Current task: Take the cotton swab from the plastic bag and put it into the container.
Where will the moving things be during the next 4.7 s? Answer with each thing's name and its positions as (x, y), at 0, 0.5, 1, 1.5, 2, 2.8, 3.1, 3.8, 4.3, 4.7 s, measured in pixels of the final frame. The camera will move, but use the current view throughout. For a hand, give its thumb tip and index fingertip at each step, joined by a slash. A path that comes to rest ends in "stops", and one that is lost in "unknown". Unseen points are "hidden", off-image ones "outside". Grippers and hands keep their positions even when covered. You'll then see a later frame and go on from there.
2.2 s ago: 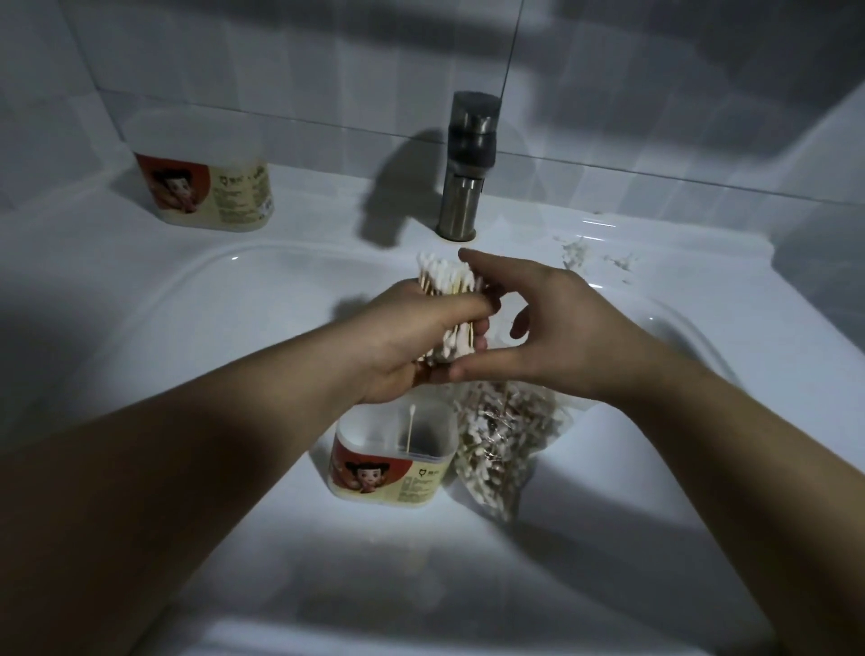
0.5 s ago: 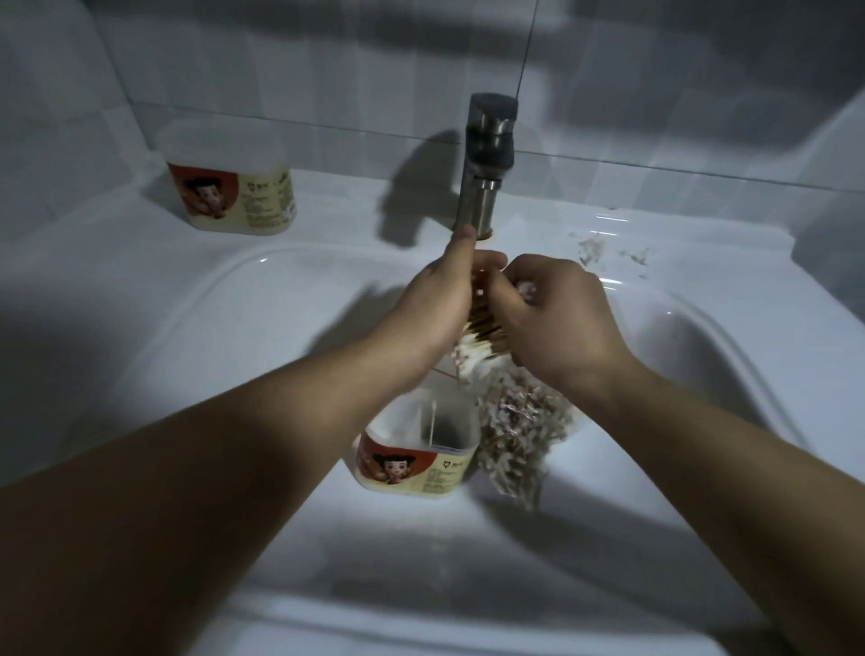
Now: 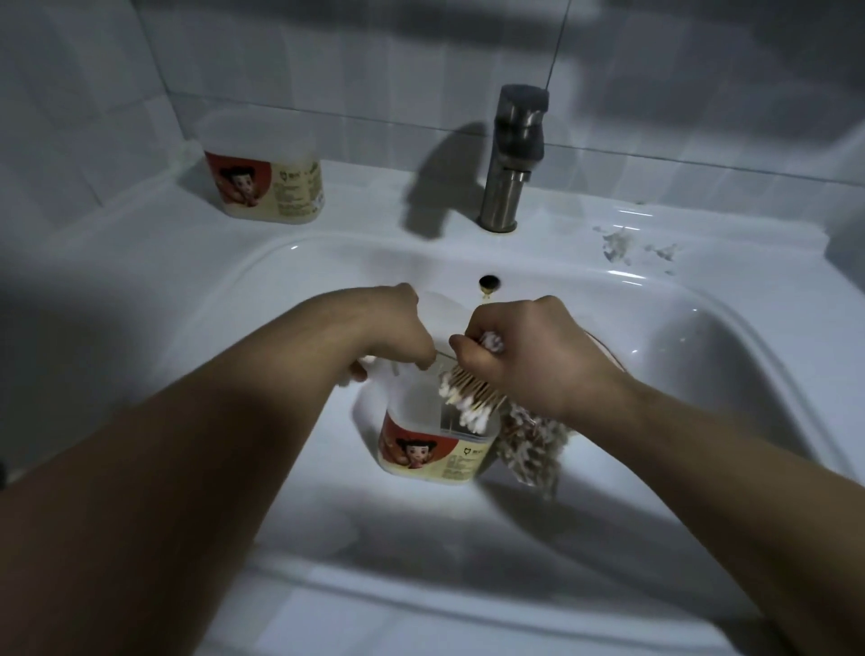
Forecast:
first bunch of cotton swabs: (477, 384) (473, 395) (467, 376) (465, 397) (470, 409) (474, 416) stops
left hand: (423, 359)/(412, 306) (400, 395)/(423, 321) (396, 390)/(421, 324) (400, 395)/(418, 347) (400, 386)/(412, 356) (402, 393)/(419, 312) (400, 388)/(413, 301) stops
right hand: (457, 334)/(470, 349) (443, 355)/(462, 362) (450, 321)/(464, 330) (440, 362)/(464, 356) (445, 378)/(468, 378) (474, 343)/(484, 359) (475, 350)/(475, 333) (463, 372)/(482, 346) (490, 360)/(493, 356) (498, 351)/(489, 349)

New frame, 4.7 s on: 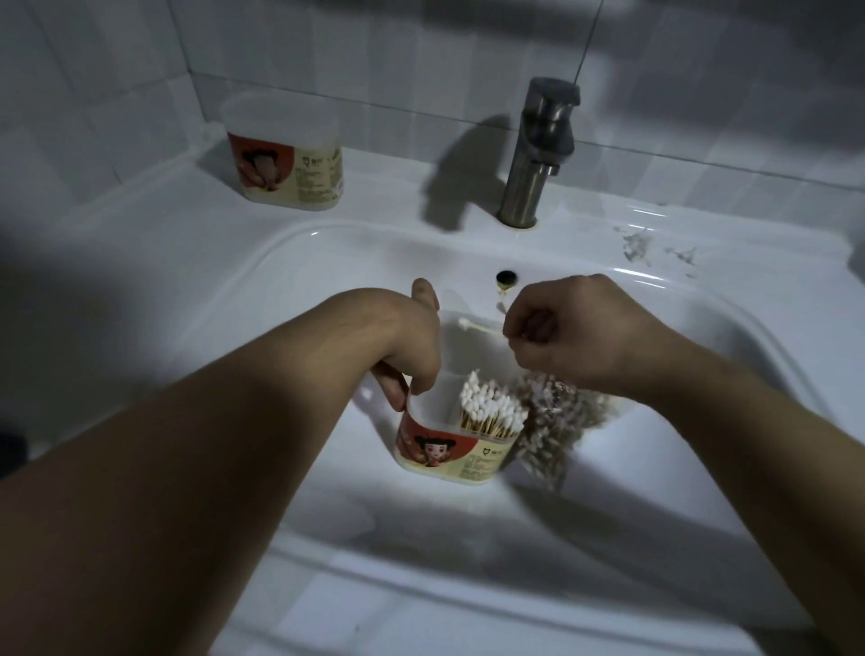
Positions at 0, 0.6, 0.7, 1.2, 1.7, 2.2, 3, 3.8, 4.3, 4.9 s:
clear plastic bag of cotton swabs: (557, 419) (557, 419) (557, 419) (557, 419) (557, 419) (557, 419) (585, 408) (594, 415) (574, 428) (595, 415)
left hand: (416, 379)/(432, 295) (418, 384)/(435, 302) (419, 384)/(433, 300) (420, 384)/(433, 296) (419, 384)/(432, 301) (420, 385)/(429, 298) (495, 393)/(511, 393) (552, 328)/(551, 320) (514, 345)/(532, 338) (510, 325)/(550, 317)
right hand: (517, 346)/(509, 345) (503, 385)/(479, 390) (508, 368)/(481, 371) (498, 340)/(480, 339) (499, 410)/(488, 403) (484, 429)/(457, 376) (623, 360)/(576, 361) (571, 338)/(559, 337) (558, 377)/(525, 352) (548, 335)/(541, 328)

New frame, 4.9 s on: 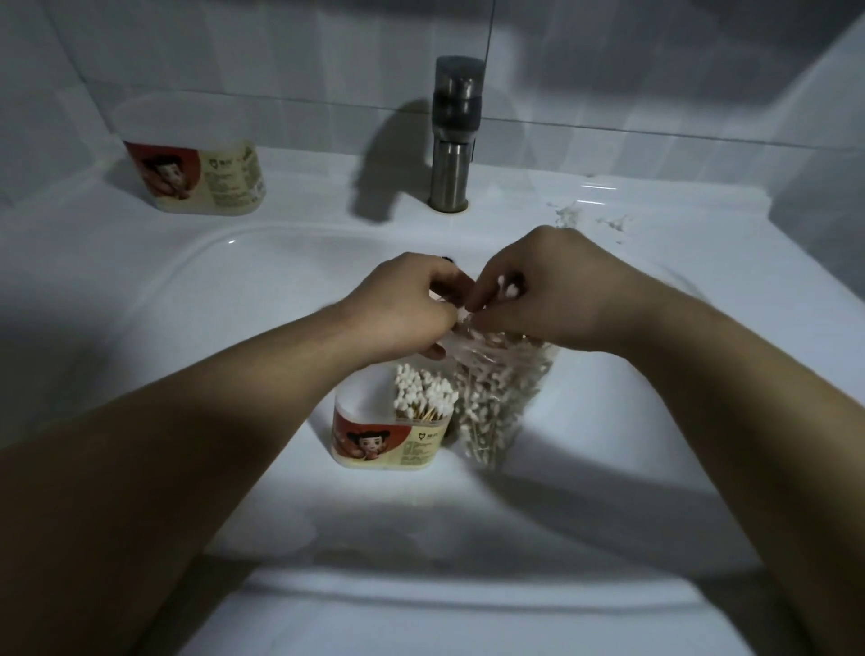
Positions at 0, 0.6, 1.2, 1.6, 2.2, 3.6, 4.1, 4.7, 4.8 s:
second bunch of cotton swabs: (506, 291) (507, 274) (487, 281) (451, 281) (455, 275) (445, 273) (433, 264) (413, 254) (423, 252)
left hand: (444, 311)/(483, 298) (470, 296)/(508, 253) (477, 293)/(498, 315) (450, 280)/(475, 289) (455, 273)/(482, 279) (448, 285)/(471, 280) (445, 269)/(466, 261) (424, 260)/(446, 244) (431, 252)/(455, 248)
right hand: (476, 315)/(469, 309) (489, 296)/(482, 285) (495, 255)/(490, 250) (519, 298)/(480, 301) (479, 312)/(484, 319) (479, 370)/(464, 353) (461, 321)/(475, 330) (478, 277)/(492, 297) (488, 254)/(496, 276)

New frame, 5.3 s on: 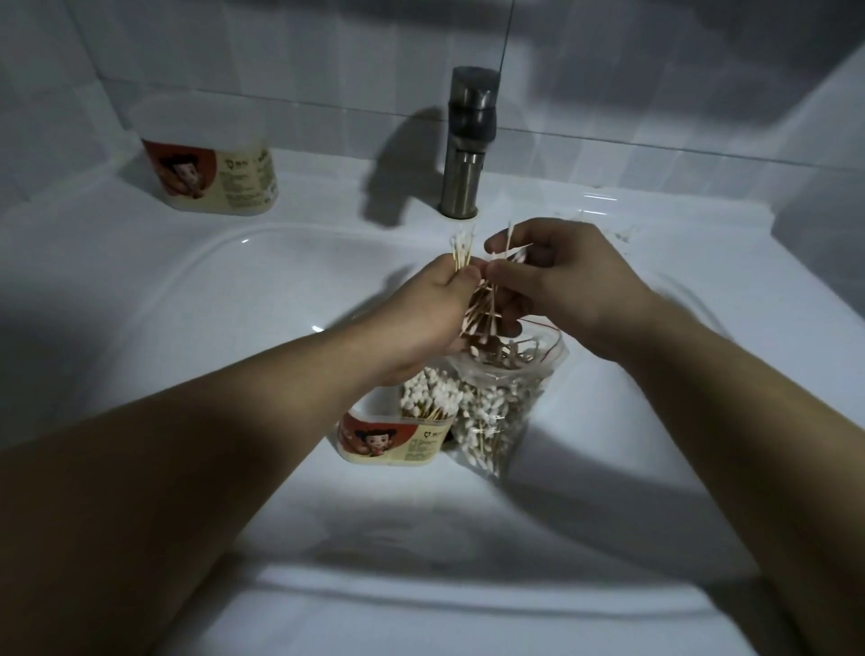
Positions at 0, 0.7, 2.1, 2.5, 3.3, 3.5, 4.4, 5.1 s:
second bunch of cotton swabs: (465, 277) (475, 286) (453, 275) (451, 275) (477, 288) (476, 293) (447, 258) (460, 277)
clear plastic bag of cotton swabs: (500, 396) (500, 396) (485, 425) (489, 409) stops
left hand: (472, 266)/(493, 272) (495, 281)/(499, 306) (465, 274)/(477, 253) (458, 270)/(463, 259) (500, 280)/(489, 277) (499, 290)/(501, 301) (462, 239)/(468, 249) (475, 253)/(501, 268)
right hand: (484, 264)/(491, 257) (497, 263)/(481, 247) (491, 376)/(488, 375) (501, 299)/(493, 300) (496, 265)/(489, 255) (501, 256)/(487, 242) (479, 318)/(485, 345) (489, 260)/(487, 254)

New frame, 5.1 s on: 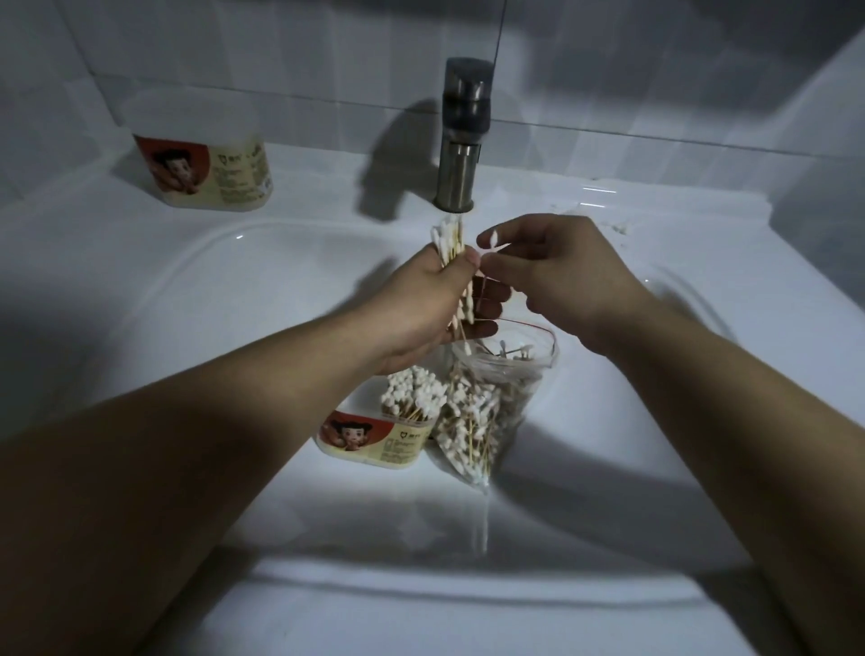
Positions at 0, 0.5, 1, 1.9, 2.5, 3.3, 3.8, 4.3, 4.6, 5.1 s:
second bunch of cotton swabs: (456, 271) (438, 243) (440, 246) (429, 252) (441, 260) (458, 265) (478, 302) (467, 259) (482, 280) (471, 276)
clear plastic bag of cotton swabs: (487, 402) (487, 402) (487, 402) (487, 402) (475, 413) (497, 388) (500, 390) (514, 383) stops
left hand: (470, 246)/(496, 261) (454, 225)/(462, 243) (456, 227)/(464, 233) (445, 217)/(458, 248) (465, 233)/(472, 264) (486, 239)/(490, 271) (509, 294)/(484, 317) (510, 243)/(501, 276) (520, 293)/(527, 305) (505, 281)/(506, 294)
right hand: (485, 253)/(482, 247) (443, 300)/(467, 334) (458, 309)/(470, 333) (503, 309)/(483, 318) (515, 383)/(501, 393) (516, 339)/(526, 349) (517, 319)/(511, 326) (529, 290)/(512, 290) (528, 282)/(513, 281) (508, 233)/(499, 253)

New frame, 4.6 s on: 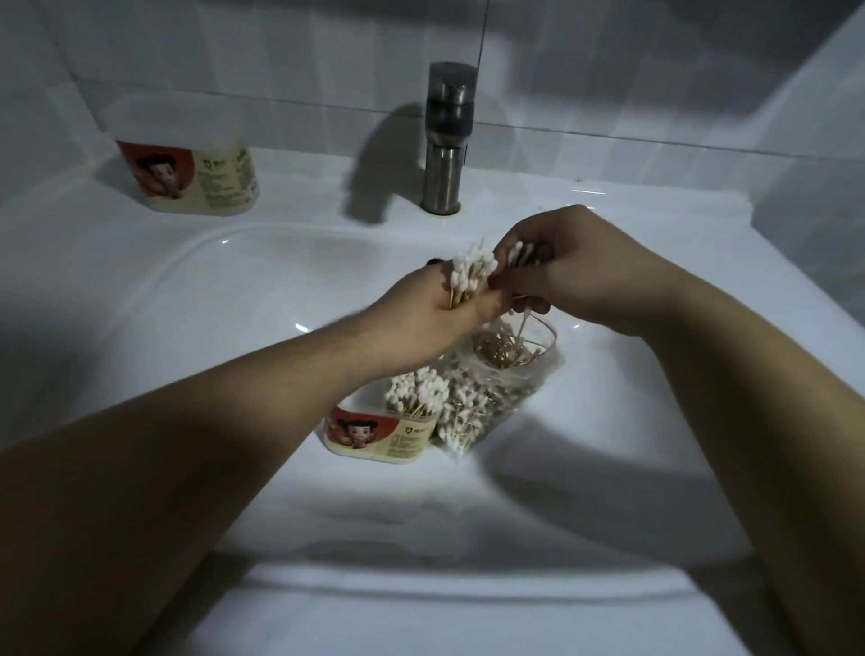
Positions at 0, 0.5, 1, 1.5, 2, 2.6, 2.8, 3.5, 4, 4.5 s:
second bunch of cotton swabs: (468, 281) (456, 277) (456, 279) (420, 251) (431, 275) (438, 293) (436, 295) (435, 294) (410, 280) (428, 292)
clear plastic bag of cotton swabs: (492, 380) (492, 380) (492, 380) (492, 380) (492, 380) (492, 380) (492, 380) (492, 380) (492, 380) (474, 401)
left hand: (505, 294)/(512, 305) (490, 282)/(492, 294) (485, 278)/(486, 297) (440, 234)/(453, 247) (461, 242)/(471, 271) (481, 292)/(495, 290) (476, 289)/(490, 289) (480, 281)/(485, 290) (452, 254)/(452, 265) (470, 272)/(461, 285)
right hand: (513, 282)/(498, 281) (492, 234)/(484, 255) (479, 237)/(457, 242) (481, 301)/(464, 258) (447, 320)/(459, 194) (429, 351)/(426, 230) (420, 373)/(420, 229) (434, 353)/(425, 226) (485, 305)/(478, 292) (490, 375)/(487, 370)

